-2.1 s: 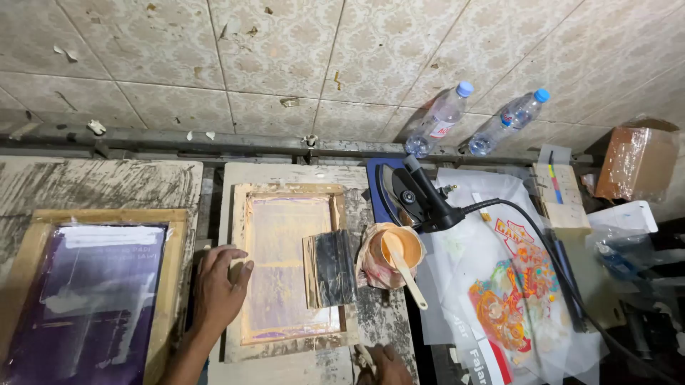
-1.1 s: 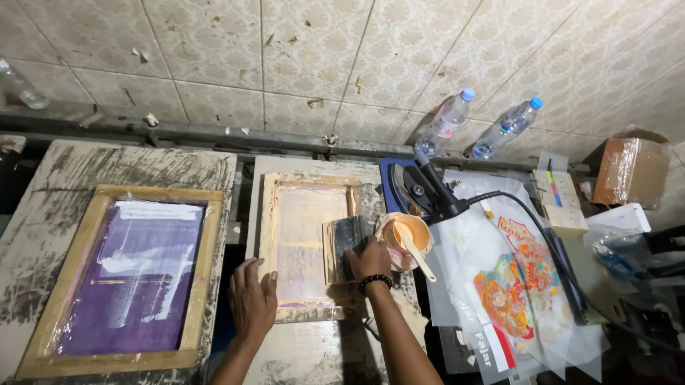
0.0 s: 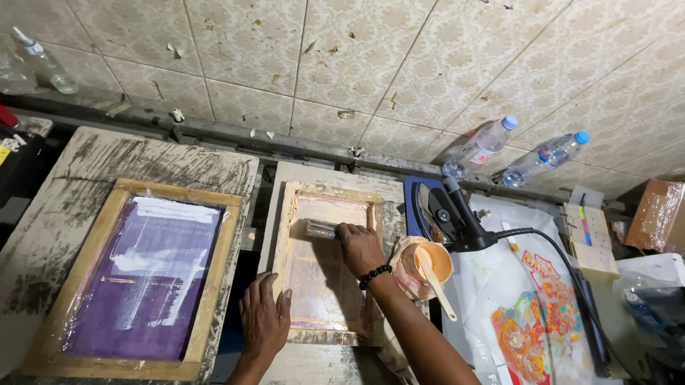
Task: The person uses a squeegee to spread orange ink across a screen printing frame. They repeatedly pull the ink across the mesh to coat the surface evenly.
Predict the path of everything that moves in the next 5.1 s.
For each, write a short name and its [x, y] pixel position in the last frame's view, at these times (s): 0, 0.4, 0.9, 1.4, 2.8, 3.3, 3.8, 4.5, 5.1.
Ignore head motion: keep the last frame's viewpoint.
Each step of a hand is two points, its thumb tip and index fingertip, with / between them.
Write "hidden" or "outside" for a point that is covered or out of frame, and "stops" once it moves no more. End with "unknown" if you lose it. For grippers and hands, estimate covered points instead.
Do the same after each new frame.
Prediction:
dark ink-stained squeegee: [330, 230] [326, 252] [329, 222] [321, 245] [323, 270] [318, 253] [323, 234] [321, 246] [318, 252]
right hand: [347, 238]/[339, 232] [340, 269]/[327, 245] [342, 220]/[340, 226] [333, 246]/[326, 239] [332, 272]/[325, 263] [327, 254]/[329, 250] [334, 246]/[329, 227] [331, 245]/[331, 244] [323, 263]/[322, 243]

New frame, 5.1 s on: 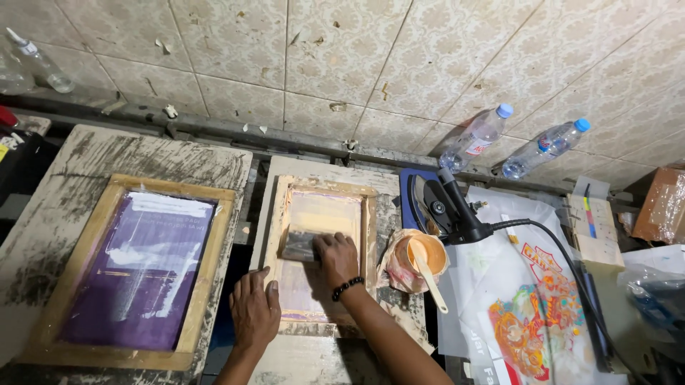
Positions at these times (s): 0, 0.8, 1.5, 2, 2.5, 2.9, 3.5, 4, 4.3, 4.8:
dark ink-stained squeegee: [310, 247] [316, 263] [318, 245] [314, 262] [311, 251] [317, 207] [320, 234] [326, 240] [318, 263] [322, 220]
left hand: [273, 283]/[270, 271] [268, 262]/[273, 247] stops
right hand: [316, 258]/[315, 238] [324, 265]/[326, 268] [331, 251]/[328, 250] [320, 260]/[321, 259] [320, 262]/[317, 244] [332, 208]/[330, 209] [336, 227]/[330, 231] [339, 234]/[336, 235] [333, 271]/[330, 271] [337, 221]/[329, 219]

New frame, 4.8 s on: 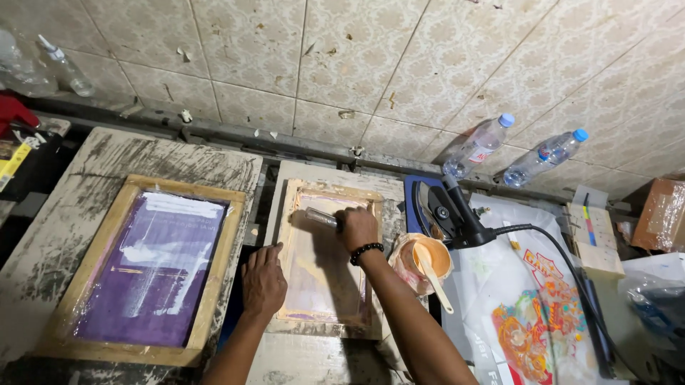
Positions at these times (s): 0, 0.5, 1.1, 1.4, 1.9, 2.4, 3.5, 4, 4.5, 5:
dark ink-stained squeegee: [329, 219] [325, 218] [334, 236] [330, 267] [321, 237] [323, 212] [325, 205] [324, 274] [322, 264] [336, 208]
right hand: [343, 220]/[335, 219] [335, 213]/[333, 215] [348, 235]/[349, 235] [337, 269]/[342, 272] [328, 249]/[325, 229] [334, 211]/[336, 211] [341, 208]/[337, 212] [335, 268]/[332, 272] [331, 261]/[325, 259] [346, 209]/[346, 208]

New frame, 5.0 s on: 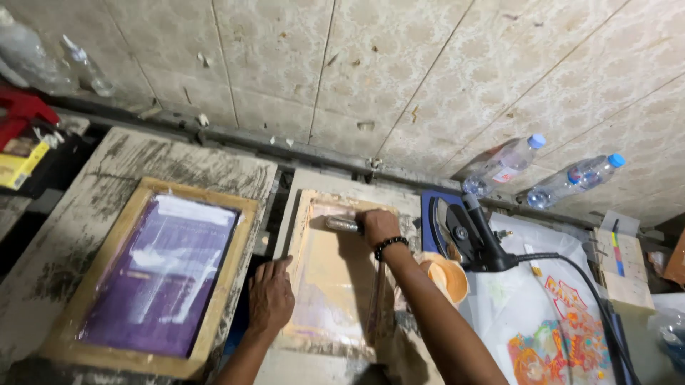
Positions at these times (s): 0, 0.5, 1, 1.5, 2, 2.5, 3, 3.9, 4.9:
dark ink-stained squeegee: [349, 225] [339, 282] [320, 291] [330, 243] [336, 227] [327, 286] [327, 269] [337, 285] [337, 228]
right hand: [359, 226]/[360, 225] [360, 283]/[360, 285] [330, 311]/[330, 309] [338, 251]/[334, 237] [350, 225]/[343, 227] [335, 278]/[333, 281] [341, 275]/[333, 259] [350, 279]/[349, 286] [348, 226]/[346, 225]

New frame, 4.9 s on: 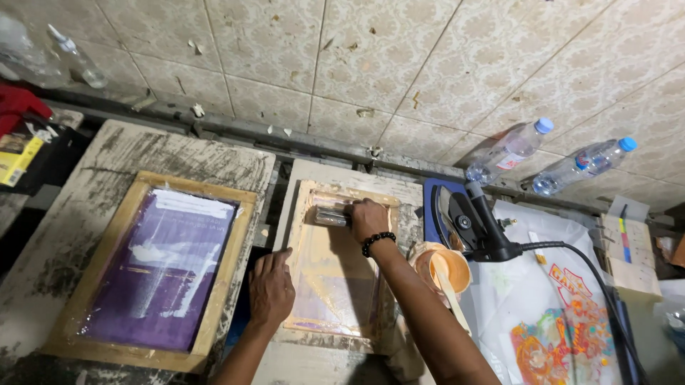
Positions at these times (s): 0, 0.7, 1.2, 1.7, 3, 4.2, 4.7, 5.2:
dark ink-stained squeegee: [338, 217] [337, 240] [339, 221] [324, 298] [375, 287] [401, 264] [399, 263] [374, 286]
wooden screen frame with orange ink: [340, 266] [339, 268] [338, 265] [339, 270] [339, 268] [349, 255] [350, 255] [336, 268]
left hand: [284, 268]/[292, 250] [283, 269]/[292, 254] [283, 270]/[291, 252] [282, 270]/[285, 252] [290, 309]/[277, 289] [286, 265]/[287, 273] [288, 266]/[286, 258] [277, 306]/[273, 291]
right hand: [349, 215]/[347, 214] [348, 246]/[344, 243] [352, 222]/[352, 226] [335, 291]/[343, 302] [377, 309]/[398, 308] [402, 283]/[418, 299] [404, 279]/[420, 295] [378, 311]/[394, 313]

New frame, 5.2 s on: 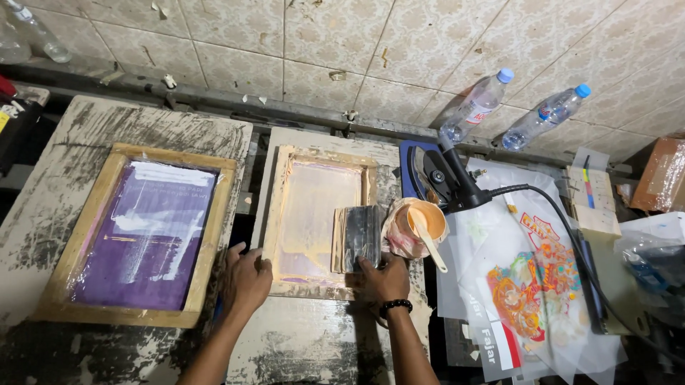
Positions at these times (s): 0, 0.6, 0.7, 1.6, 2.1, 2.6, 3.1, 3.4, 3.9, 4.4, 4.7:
dark ink-stained squeegee: [356, 238] [353, 237] [353, 235] [317, 201] [321, 180] [316, 189] [319, 170] [314, 213] [315, 210] [314, 187] [306, 227]
left hand: [264, 262]/[259, 251] [280, 218]/[270, 199] [280, 220]/[272, 200] [277, 215]/[272, 197] [277, 214]/[272, 197] [277, 216]/[274, 199] [278, 217]/[274, 198] [276, 220]/[274, 198] [277, 217]/[274, 198] [276, 219]/[273, 200] [275, 225]/[273, 199]
right hand: [361, 260]/[377, 263] [355, 236]/[373, 240] [354, 231]/[365, 233] [329, 213]/[319, 198] [333, 188]/[330, 183] [328, 192]/[319, 180] [330, 168]/[316, 159] [321, 218]/[321, 209] [321, 223]/[318, 202] [323, 189]/[322, 186] [320, 222]/[321, 227]

